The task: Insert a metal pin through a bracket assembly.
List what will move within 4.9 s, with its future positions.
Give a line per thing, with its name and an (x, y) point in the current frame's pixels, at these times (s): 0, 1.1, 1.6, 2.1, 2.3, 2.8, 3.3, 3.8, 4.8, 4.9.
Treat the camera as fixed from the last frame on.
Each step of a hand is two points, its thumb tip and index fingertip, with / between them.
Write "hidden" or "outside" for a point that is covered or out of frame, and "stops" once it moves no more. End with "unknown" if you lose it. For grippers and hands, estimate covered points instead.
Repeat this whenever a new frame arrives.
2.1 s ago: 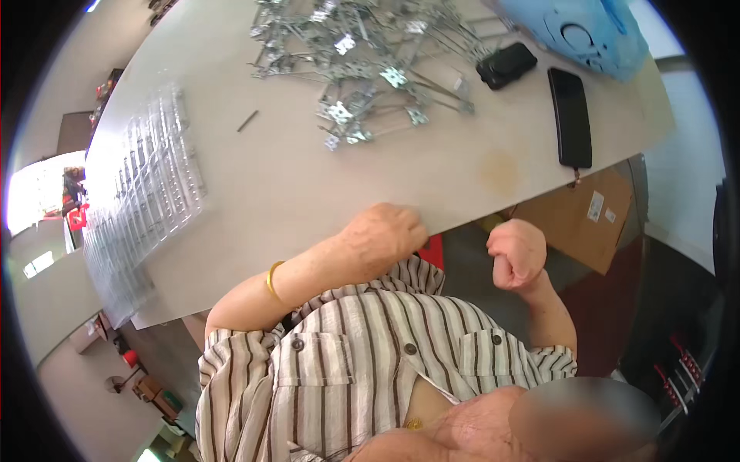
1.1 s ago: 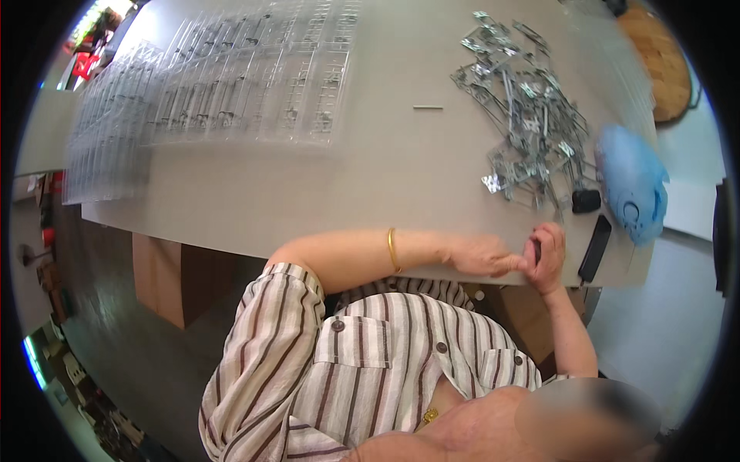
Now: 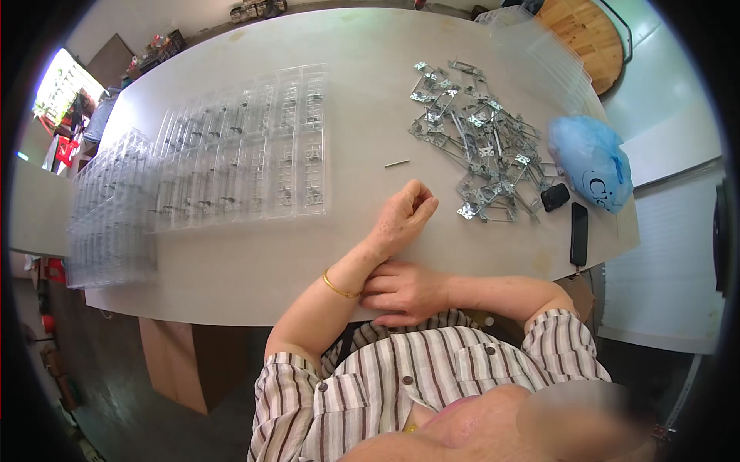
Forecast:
left hand: (434, 202)/(426, 202) (425, 194)/(404, 231) (425, 195)/(404, 232) (425, 196)/(404, 233) (424, 198)/(405, 234) (426, 198)/(406, 234) (436, 196)/(412, 230) (440, 195)/(411, 229) (428, 184)/(417, 200) (429, 185)/(418, 200)
right hand: (380, 319)/(370, 301) (366, 328)/(383, 314) (366, 330)/(384, 314) (366, 331)/(382, 316) (365, 331)/(382, 316) (367, 332)/(383, 317) (432, 172)/(425, 160) (460, 105)/(451, 103) (473, 148)/(466, 147) (472, 149)/(467, 146)

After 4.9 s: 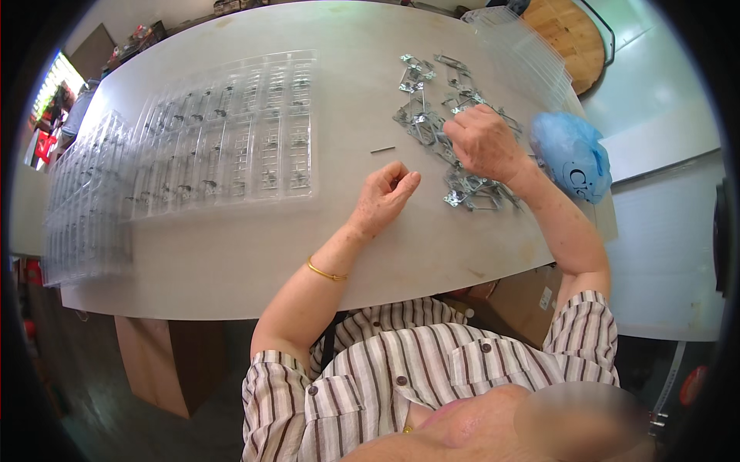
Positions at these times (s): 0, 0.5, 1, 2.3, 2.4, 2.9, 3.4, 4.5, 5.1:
metal bracket assembly: hidden hidden (408, 165) (420, 175) (422, 178) (420, 186) (430, 196) (421, 170) (414, 180)
metal bracket assembly: hidden hidden (443, 180) (444, 198) (444, 201) (437, 213) hidden hidden hidden
left hand: (417, 173)/(406, 188) (420, 175)/(411, 184) (415, 167)/(419, 173) (418, 186)/(413, 186) (418, 191)/(412, 190) (416, 208)/(409, 206) (434, 219)/(425, 217) (416, 165)/(428, 153) (410, 164)/(428, 178)
right hand: (460, 139)/(456, 136) (465, 145)/(465, 141) (453, 188)/(454, 179) (460, 206)/(456, 204) (460, 210)/(455, 209) (455, 223)/(455, 222) (471, 210)/(472, 209) (436, 165)/(434, 160) (444, 177)/(443, 168)

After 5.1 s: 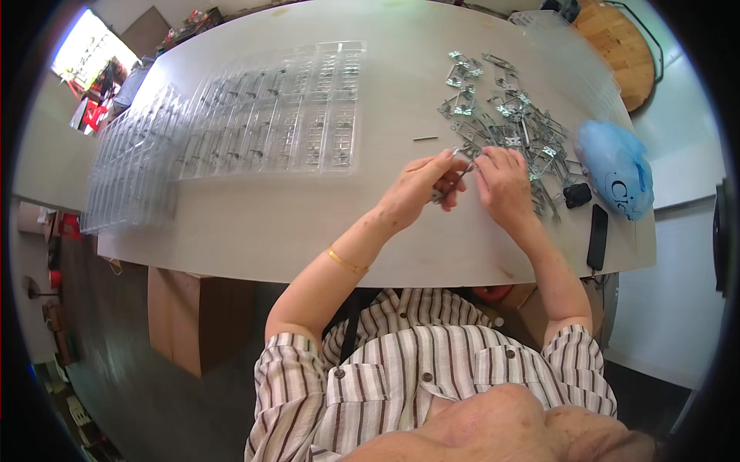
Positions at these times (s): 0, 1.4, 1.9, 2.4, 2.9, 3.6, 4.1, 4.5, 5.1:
short metal pin: (425, 139) (432, 155) (421, 167) (429, 181) (427, 178) (425, 175) (425, 173) (447, 206) (437, 208)
metal bracket assembly: (453, 171) (400, 183) (399, 192) (404, 199) (417, 220) (397, 192) (418, 194) (431, 218) (417, 235)
left hand: (448, 152)/(467, 170) (394, 173)/(413, 177) (402, 182)/(410, 183) (413, 206)/(416, 192) (418, 229)/(424, 211) (395, 182)/(413, 181) (415, 204)/(423, 191) (426, 234)/(437, 224) (408, 242)/(425, 233)
right hand: (485, 172)/(484, 163) (445, 162)/(445, 163) (432, 175)/(433, 174) (426, 185)/(419, 186) (436, 184)/(442, 182) (437, 184)/(435, 183) (439, 185)/(432, 186) (441, 185)/(445, 196) (429, 187)/(432, 198)

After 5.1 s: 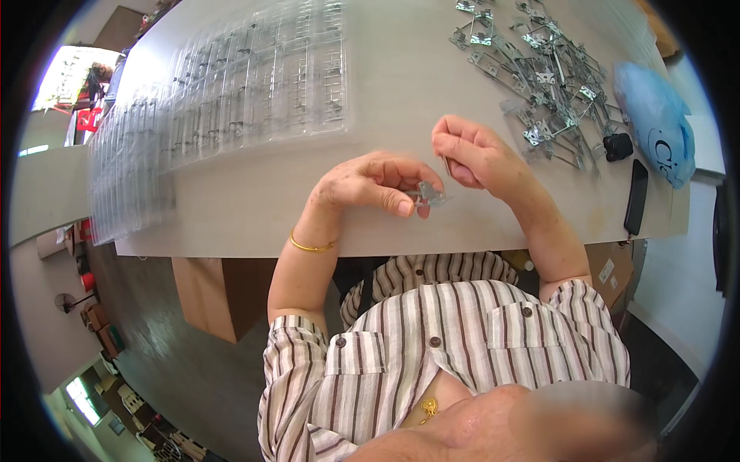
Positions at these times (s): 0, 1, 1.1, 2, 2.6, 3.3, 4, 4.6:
short metal pin: (446, 165) (433, 142) (429, 143) (440, 148) (441, 135) (442, 122) (438, 112) (430, 114)
metal bracket assembly: (425, 196) (403, 163) (404, 166) (415, 165) (383, 125) (405, 138) stops
left hand: (413, 209)/(437, 191) (398, 157)/(424, 146) (396, 160)/(423, 147) (417, 173)/(429, 142) (382, 143)/(385, 89) (369, 129)/(393, 117) (392, 128)/(409, 139) (396, 142)/(409, 146)
right hand: (436, 138)/(442, 150) (436, 152)/(443, 145) (434, 153)/(441, 144) (445, 152)/(454, 148) (428, 133)/(432, 136) (442, 130)/(458, 130) (451, 120)/(457, 113) (445, 123)/(454, 127)

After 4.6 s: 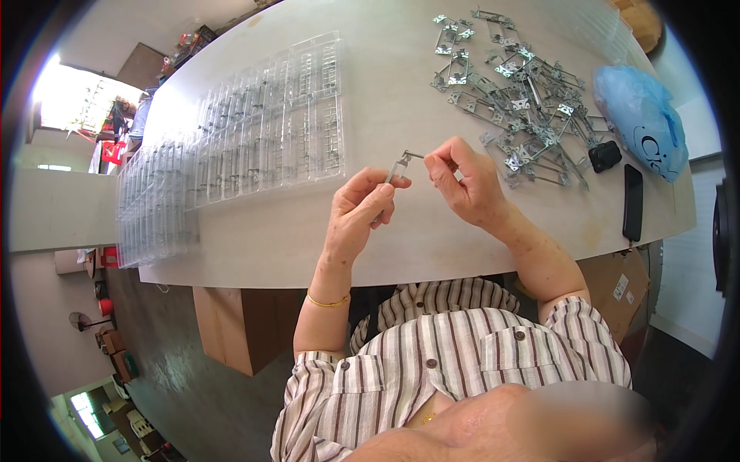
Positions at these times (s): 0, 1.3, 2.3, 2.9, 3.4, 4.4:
short metal pin: (416, 155) (424, 149) (408, 170) hidden hidden (400, 173)
metal bracket assembly: (392, 179) (417, 200) (399, 196) (411, 216) (382, 196) (393, 198)
left hand: (388, 183)/(401, 185) (410, 212)/(413, 206) (393, 209)/(402, 208) (406, 229)/(408, 231) (372, 196)/(386, 200) (399, 208)/(400, 203)
right hand: (430, 162)/(439, 164) (424, 155)/(422, 151) (419, 168)/(405, 170) (421, 184)/(424, 196) (419, 165)/(421, 173) (414, 179)/(416, 186)

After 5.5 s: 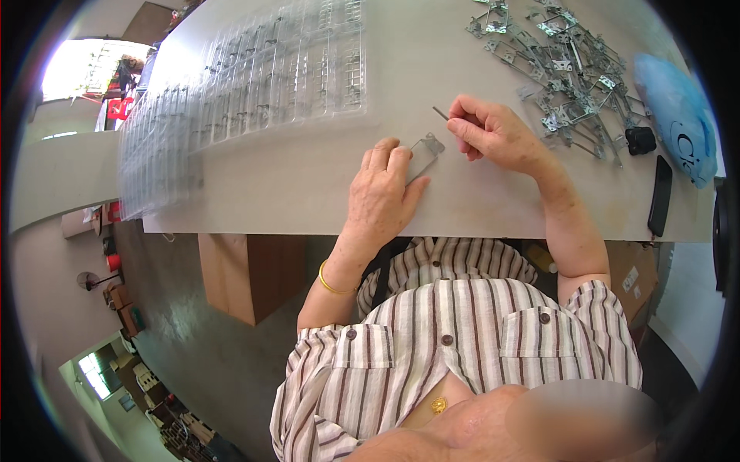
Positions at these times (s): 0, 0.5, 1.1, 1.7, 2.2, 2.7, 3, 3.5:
metal bracket assembly: (417, 161) (415, 158) (280, 90) (293, 89) (294, 80) stops
left hand: (417, 178)/(408, 154) (388, 186)/(402, 174) (276, 106)/(282, 100) (286, 100)/(290, 96) (324, 100)/(324, 93) (465, 63)/(462, 54) (497, 20)/(467, 12) (506, 18)/(476, 17)
right hand: (452, 123)/(457, 131) (451, 124)/(456, 130) (452, 121)/(457, 127) (452, 124)/(456, 130) (443, 125)/(445, 127) (435, 125)/(437, 127) (412, 155)/(405, 130) (403, 163)/(387, 127)

